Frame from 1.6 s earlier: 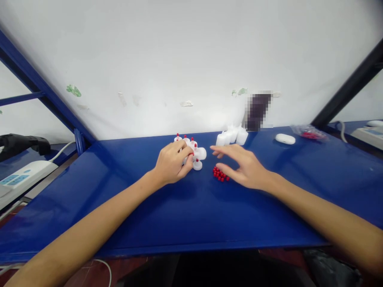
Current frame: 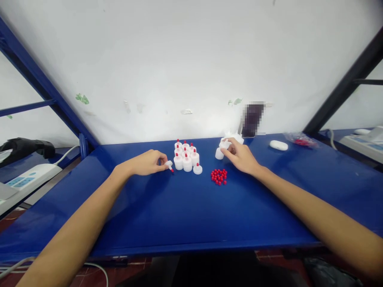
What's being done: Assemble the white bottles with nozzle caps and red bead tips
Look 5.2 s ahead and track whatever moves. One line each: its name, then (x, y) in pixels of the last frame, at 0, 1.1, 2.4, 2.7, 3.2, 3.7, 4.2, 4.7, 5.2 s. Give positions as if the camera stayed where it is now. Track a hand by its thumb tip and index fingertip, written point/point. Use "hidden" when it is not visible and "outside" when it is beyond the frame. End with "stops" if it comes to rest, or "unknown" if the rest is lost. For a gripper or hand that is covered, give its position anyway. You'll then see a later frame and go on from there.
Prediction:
white nozzle cap: (169, 165) (198, 165) stops
red bead tip: (173, 171) (198, 160) stops
white nozzle cap: (224, 145) (226, 147) (221, 154) (222, 154) (219, 157) (216, 166) (213, 166) (214, 166) (212, 173)
red bead tip: hidden hidden hidden hidden (216, 203) (207, 165) (202, 166) (204, 166) (202, 172)
left hand: (172, 168)/(166, 170) (199, 164)/(200, 157) (217, 194)/(227, 182) (218, 195)/(224, 191) (215, 204)/(219, 208) (204, 172)/(210, 170) (202, 167)/(204, 164) (203, 167)/(206, 165) (201, 173)/(197, 183)
right hand: (222, 150)/(222, 143) (224, 153)/(222, 146) (220, 160)/(218, 153) (221, 159)/(219, 152) (220, 163)/(216, 154) (220, 170)/(209, 162) (217, 171)/(211, 163) (215, 172)/(212, 163) (214, 179)/(210, 169)

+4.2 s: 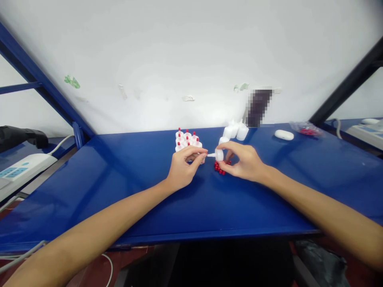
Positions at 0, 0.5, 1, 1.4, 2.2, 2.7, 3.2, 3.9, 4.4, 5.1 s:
white nozzle cap: (218, 155) (219, 155) (218, 162) (217, 165) (204, 138) (202, 150) stops
red bead tip: (206, 155) (208, 155) (207, 161) (206, 164) (201, 151) (199, 145) stops
white nozzle cap: (224, 140) (224, 140) (224, 140) (224, 140) (224, 140) (224, 140) (224, 140) (231, 137) (226, 159) (220, 172)
left hand: (206, 156)/(208, 153) (207, 156)/(210, 154) (206, 162)/(200, 172) (206, 163)/(200, 175) (197, 143)/(196, 144) (198, 148)/(198, 145) (217, 172)/(218, 172) (212, 174)/(213, 171) (216, 167)/(201, 181) (210, 154)/(200, 171)
right hand: (221, 161)/(215, 152) (220, 161)/(217, 152) (218, 168)/(214, 158) (217, 173)/(213, 162) (223, 146)/(224, 136) (230, 142)/(229, 142) (222, 144)/(224, 137) (227, 143)/(225, 133) (225, 166)/(222, 160) (222, 180)/(222, 176)

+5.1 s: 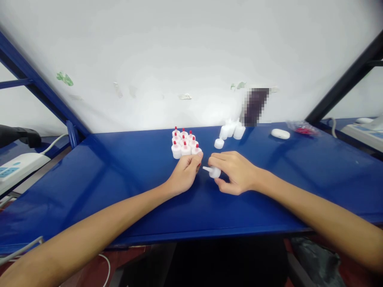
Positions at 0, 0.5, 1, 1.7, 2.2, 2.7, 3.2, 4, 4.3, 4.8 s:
white nozzle cap: (214, 171) (214, 170) (215, 169) (214, 162) (213, 172) (186, 167) (186, 166) stops
red bead tip: hidden hidden (210, 164) (204, 161) (204, 170) hidden hidden (185, 158) stops
white nozzle cap: (219, 143) (219, 143) (219, 143) (219, 143) (219, 143) (219, 143) (219, 143) (223, 142) (220, 147) (218, 157)
red bead tip: hidden hidden hidden hidden hidden hidden hidden (213, 175) (211, 161) (210, 161)
left hand: (205, 153)/(196, 170) (208, 155)/(202, 167) (211, 160)/(201, 171) (205, 162)/(199, 174) (205, 172)/(198, 180) (188, 162)/(177, 168) (196, 172)/(191, 176) (210, 178)/(214, 178) (211, 165)/(213, 162) (210, 163)/(210, 161)
right hand: (217, 179)/(217, 176) (216, 176)/(217, 173) (218, 175)/(220, 172) (211, 169)/(214, 162) (208, 178)/(211, 171) (223, 144)/(226, 146) (219, 143)/(221, 140) (222, 146)/(225, 139) (221, 154)/(222, 145) (218, 159)/(218, 154)

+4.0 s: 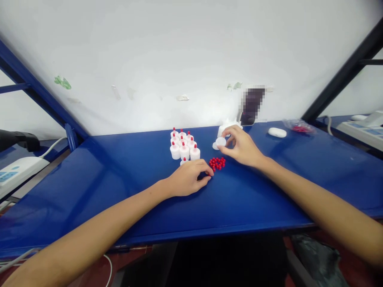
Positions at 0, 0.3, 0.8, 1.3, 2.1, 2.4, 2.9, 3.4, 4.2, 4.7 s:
white nozzle cap: (221, 142) (218, 147) (216, 156) (218, 155) (218, 159) (214, 154) (210, 160) (208, 166) (185, 153) (184, 160)
red bead tip: (212, 175) (210, 161) (209, 161) (209, 161) (209, 161) (204, 156) (201, 160) (198, 166) hidden hidden
left hand: (209, 177)/(213, 178) (210, 165)/(212, 162) (208, 163)/(209, 161) (208, 164)/(209, 163) (208, 165)/(212, 162) (204, 159)/(205, 155) (201, 159)/(197, 172) (198, 167)/(196, 175) (181, 153)/(178, 156) (190, 160)/(189, 164)
right hand: (220, 146)/(223, 139) (219, 154)/(220, 145) (217, 159)/(216, 153) (217, 156)/(215, 152) (213, 160)/(209, 156) (212, 162)/(202, 143) (208, 168)/(202, 156) (205, 176)/(196, 163) (218, 145)/(221, 144) (216, 148)/(217, 143)

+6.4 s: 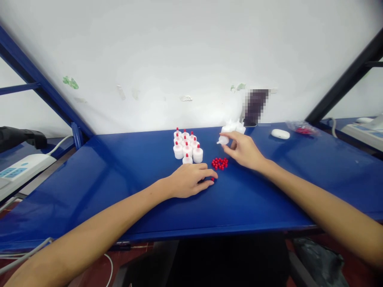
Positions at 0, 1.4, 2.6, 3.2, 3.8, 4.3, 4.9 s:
white nozzle cap: (223, 140) (218, 162) (217, 180) (204, 152) (184, 149) (183, 154) (184, 156)
red bead tip: (213, 179) (212, 165) (211, 180) (192, 159) (178, 144) (180, 147) (183, 150)
left hand: (212, 183)/(216, 180) (213, 166)/(213, 169) (215, 181)/(203, 192) (195, 154)/(190, 163) (178, 148)/(178, 148) (180, 151)/(178, 152) (181, 151)/(179, 152)
right hand: (223, 146)/(218, 137) (214, 173)/(210, 158) (210, 184)/(219, 183) (214, 158)/(211, 144) (241, 131)/(245, 124) (237, 135)/(241, 130) (231, 140)/(234, 135)

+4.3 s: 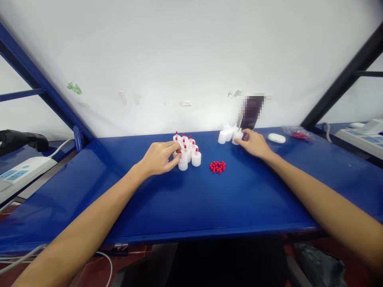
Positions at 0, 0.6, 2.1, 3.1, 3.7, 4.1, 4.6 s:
white nozzle cap: (238, 135) (232, 138) (230, 140) (233, 147) (221, 167) (218, 166) (215, 168)
red bead tip: hidden hidden (211, 174) hidden (205, 176) (201, 172) (202, 172)
white nozzle cap: hidden (231, 141) (224, 149) stops
left hand: (179, 155)/(178, 156) (180, 154)/(178, 156) (207, 179)/(213, 176) (208, 182)/(205, 184) (208, 181)/(202, 178) (205, 177)/(200, 177) (202, 175)/(197, 182)
right hand: (235, 139)/(239, 134) (229, 144)/(232, 139) (228, 144)/(228, 146) (219, 160)/(219, 150) (218, 178)/(214, 170) (214, 179)/(211, 168) (212, 175)/(210, 168)

